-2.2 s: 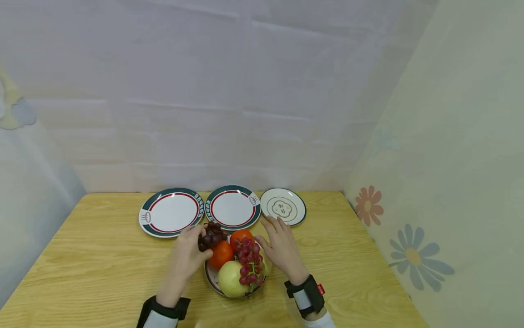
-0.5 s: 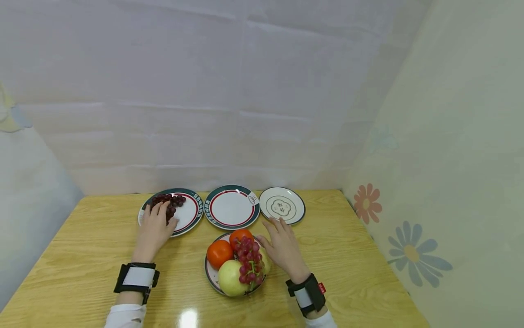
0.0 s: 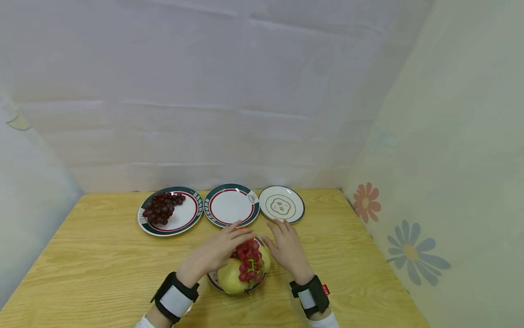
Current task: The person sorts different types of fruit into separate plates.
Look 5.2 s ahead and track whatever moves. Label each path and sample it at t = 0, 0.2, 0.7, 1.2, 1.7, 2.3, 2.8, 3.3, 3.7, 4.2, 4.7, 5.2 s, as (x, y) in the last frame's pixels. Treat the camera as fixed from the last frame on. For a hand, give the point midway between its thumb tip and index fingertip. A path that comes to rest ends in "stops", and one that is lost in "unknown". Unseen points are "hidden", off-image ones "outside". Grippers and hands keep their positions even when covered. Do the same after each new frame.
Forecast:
bunch of red grapes: (250, 260) (250, 260) (247, 263) (237, 245) (213, 208) (189, 206) (186, 207) (179, 212) stops
yellow pear: (264, 260) (264, 260) (264, 260) (264, 260) (264, 260) (264, 260) (264, 260) (264, 260) (264, 260) (252, 259) (253, 259) (251, 209)
left hand: (247, 242) (257, 250) (250, 256) (237, 241) (214, 213) (190, 205) (191, 210) (196, 223) (209, 258) (211, 264) stops
right hand: (271, 232) (274, 233) (270, 245) (271, 250) (272, 250) (271, 250) (271, 250) (271, 249) (267, 243) (257, 259) (261, 257) (256, 211)

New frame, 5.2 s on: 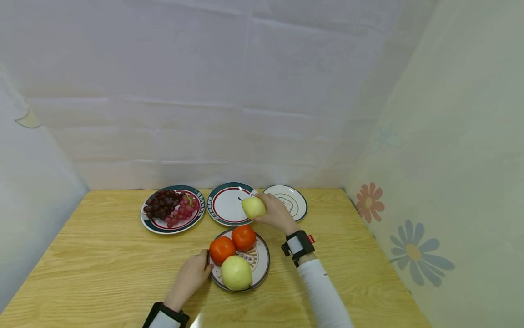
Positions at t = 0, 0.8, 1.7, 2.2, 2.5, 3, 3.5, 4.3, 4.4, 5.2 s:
yellow pear: (237, 272) (237, 272) (237, 272) (235, 274) (236, 273) (237, 219) (231, 213) stops
right hand: (259, 209) (250, 205) (236, 258) (234, 280) (235, 279) (240, 221) (233, 214) (238, 213) (240, 218) (245, 245)

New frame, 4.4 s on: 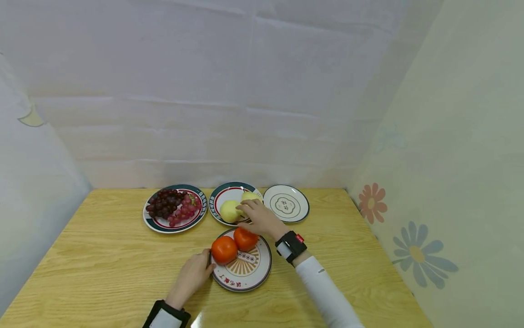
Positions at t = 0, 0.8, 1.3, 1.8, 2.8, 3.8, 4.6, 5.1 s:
red tomato: (246, 239) (245, 239) (248, 238) (275, 206) (293, 204) stops
red tomato: (224, 250) (224, 250) (224, 250) (224, 250) (224, 250) (223, 250) (240, 224) (274, 201)
right hand: (242, 218) (247, 245) (250, 243) (277, 209) (287, 201) (222, 255) (241, 228) (275, 200)

